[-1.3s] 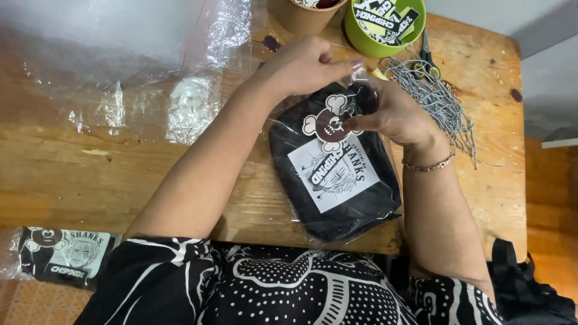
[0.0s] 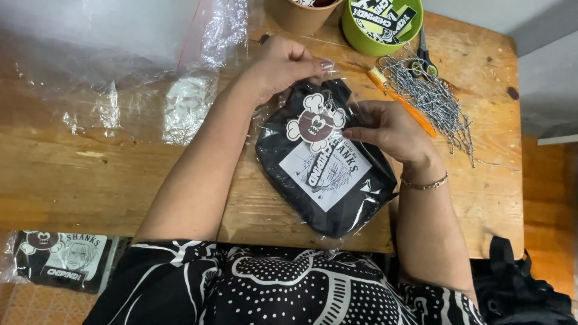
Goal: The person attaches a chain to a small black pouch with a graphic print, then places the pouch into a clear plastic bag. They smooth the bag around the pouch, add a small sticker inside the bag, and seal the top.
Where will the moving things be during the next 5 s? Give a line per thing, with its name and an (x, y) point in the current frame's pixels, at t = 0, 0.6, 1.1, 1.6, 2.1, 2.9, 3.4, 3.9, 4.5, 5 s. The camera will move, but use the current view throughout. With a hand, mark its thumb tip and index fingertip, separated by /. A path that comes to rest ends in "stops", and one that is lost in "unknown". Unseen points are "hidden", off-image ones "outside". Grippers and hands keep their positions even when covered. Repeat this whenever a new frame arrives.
black printed pouch in clear plastic bag: (325, 162) (328, 158) (329, 160) (335, 162) (339, 147) (347, 129) (338, 105) (347, 110) (333, 109) (327, 110)
left hand: (323, 74)/(317, 78) (337, 68)/(328, 71) (329, 56)/(327, 67) (320, 87)/(307, 84) (320, 70)/(308, 65) (320, 72)/(301, 79) (308, 63)/(299, 55) (302, 73)/(284, 67) (292, 85)/(262, 63) (269, 107)/(256, 83)
right hand: (344, 136)/(336, 118) (346, 132)/(340, 126) (346, 130)/(338, 130) (354, 128)/(351, 138) (367, 123)/(363, 114) (375, 97)/(373, 100) (387, 118)/(389, 93) (402, 96)/(409, 93) (380, 103)/(407, 77) (385, 110)/(404, 97)

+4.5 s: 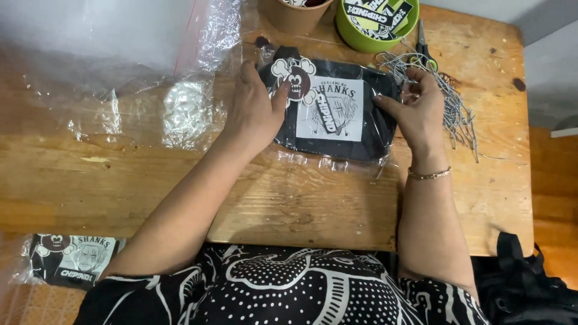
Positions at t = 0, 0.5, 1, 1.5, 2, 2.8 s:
left hand: (286, 86)/(255, 65) (265, 109)/(250, 85) (320, 105)/(310, 63) (318, 107)/(306, 67) stops
right hand: (376, 101)/(403, 73) (383, 107)/(402, 94) (337, 107)/(359, 71) (332, 108)/(358, 73) (332, 110)/(355, 75) (329, 110)/(352, 80)

